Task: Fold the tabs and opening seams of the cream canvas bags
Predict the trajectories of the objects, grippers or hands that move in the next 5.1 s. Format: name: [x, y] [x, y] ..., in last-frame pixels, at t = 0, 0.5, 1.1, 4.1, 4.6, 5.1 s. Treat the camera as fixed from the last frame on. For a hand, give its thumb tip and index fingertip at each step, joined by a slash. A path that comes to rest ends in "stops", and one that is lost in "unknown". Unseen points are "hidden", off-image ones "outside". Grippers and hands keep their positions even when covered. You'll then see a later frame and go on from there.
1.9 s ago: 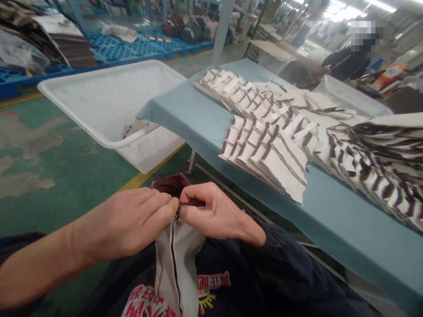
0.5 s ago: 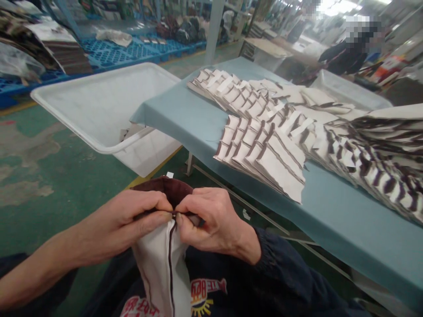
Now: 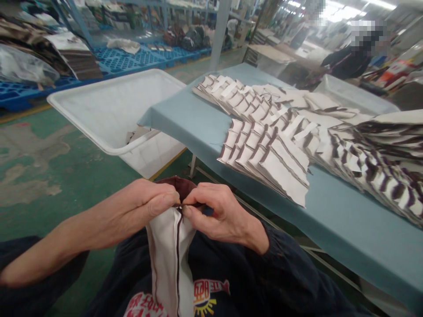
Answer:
cream canvas bag with brown lining: [171, 248] [173, 245] [184, 236] hidden hidden hidden
white fabric tab strip: hidden hidden hidden [322, 137] [321, 118] [198, 189]
left hand: [180, 196]/[157, 222] [172, 208]/[166, 220] [172, 190]/[152, 212] unknown
right hand: [184, 208]/[185, 219] [188, 212]/[187, 209] [185, 207]/[188, 201] [326, 119]/[330, 120] [319, 107]/[318, 124] [198, 195]/[202, 193]

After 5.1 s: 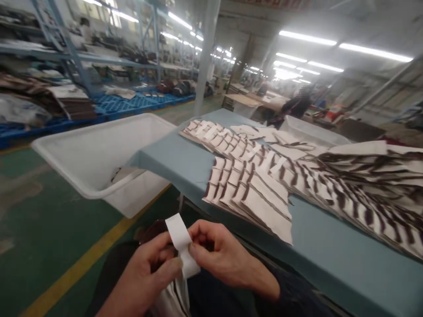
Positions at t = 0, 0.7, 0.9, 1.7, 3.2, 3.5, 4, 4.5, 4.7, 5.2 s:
cream canvas bag with brown lining: hidden outside outside outside [153, 298] [154, 296] [155, 295] [153, 297] [153, 301] [154, 298]
white fabric tab strip: [182, 245] [149, 286] [151, 273] [171, 284] [166, 281] [164, 275] [161, 273] [156, 271] [156, 273] [156, 275]
right hand: [182, 253]/[187, 248] [133, 292]/[160, 281] [132, 295]/[156, 282] [176, 290]/[165, 298] [166, 276]/[166, 282] [166, 268]/[166, 274] [161, 268]/[164, 272] [155, 270]/[161, 271] [153, 271]/[162, 272] [149, 272]/[161, 275]

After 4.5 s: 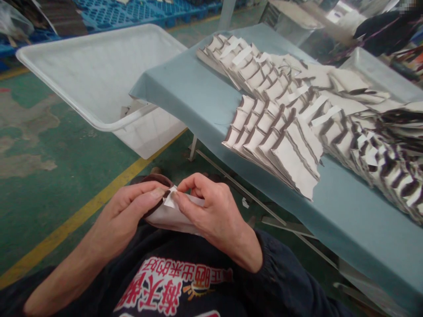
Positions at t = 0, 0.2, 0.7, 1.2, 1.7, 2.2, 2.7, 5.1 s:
cream canvas bag with brown lining: [169, 217] [169, 221] [170, 218] [175, 219] [170, 220] [161, 242] [169, 238] [164, 243]
white fabric tab strip: [171, 198] [170, 200] [170, 201] [178, 219] [181, 221] [177, 240] [181, 243] [181, 237]
left hand: [164, 193]/[171, 206] [169, 206]/[173, 207] [163, 203]/[172, 207] [167, 204]/[175, 215] [167, 207]/[171, 218] [161, 215]/[173, 226] [174, 210]/[166, 218] unknown
right hand: [169, 197]/[175, 199] [167, 198]/[176, 200] [163, 198]/[176, 202] [150, 208]/[182, 204] [158, 208]/[186, 202] [148, 234]/[186, 206] [154, 229]/[193, 218] [180, 215]/[178, 221]

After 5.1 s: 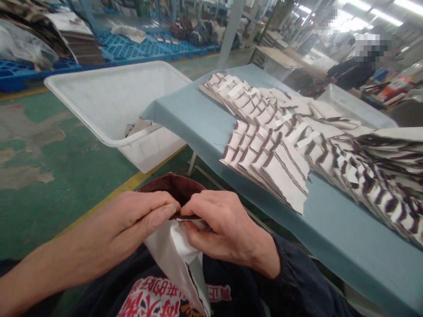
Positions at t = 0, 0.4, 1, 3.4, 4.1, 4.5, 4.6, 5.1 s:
cream canvas bag with brown lining: [171, 247] [171, 251] [174, 263] [179, 263] [187, 236] [186, 237] [187, 238] [180, 237]
white fabric tab strip: [185, 243] [184, 247] [182, 253] [192, 257] [228, 212] [226, 216] [228, 218] hidden
right hand: [184, 223]/[183, 229] [183, 224]/[181, 231] [177, 230]/[183, 238] [172, 240]/[194, 250] [218, 191]/[223, 207] [213, 200]/[221, 213] [215, 200]/[224, 214] [212, 248]/[227, 252]

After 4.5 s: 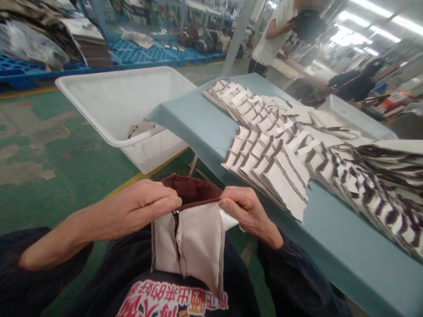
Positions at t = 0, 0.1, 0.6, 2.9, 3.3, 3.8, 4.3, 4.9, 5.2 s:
cream canvas bag with brown lining: [231, 156] [231, 156] [231, 156] [231, 156] [228, 151] [200, 136] [189, 175] [183, 214] [188, 212]
left hand: [181, 197]/[161, 221] [182, 201]/[167, 224] [163, 221]/[165, 241] unknown
right hand: [216, 202]/[222, 216] [218, 202]/[225, 217] [214, 249]/[228, 255] [227, 199]/[225, 203] [259, 173]/[243, 179] [268, 167]/[256, 169] [198, 209]/[206, 192] [203, 226]/[195, 227] [202, 223]/[196, 225]

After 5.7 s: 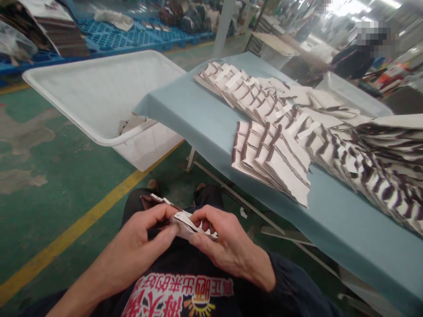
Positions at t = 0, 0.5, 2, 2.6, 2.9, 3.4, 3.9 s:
cream canvas bag with brown lining: [182, 225] [192, 232] [168, 219] [175, 236] [172, 239] [172, 242] [174, 243]
left hand: [178, 223]/[181, 234] [185, 227]/[188, 244] [166, 208]/[161, 230] [169, 224]/[170, 245] [167, 226]/[171, 245] [170, 227]/[165, 251] [179, 226]/[163, 243]
right hand: [181, 238]/[188, 230] [177, 241]/[198, 227] [163, 234]/[177, 239] [174, 230]/[171, 224] [168, 229]/[166, 231] [178, 222]/[179, 230] [174, 218]/[179, 223]

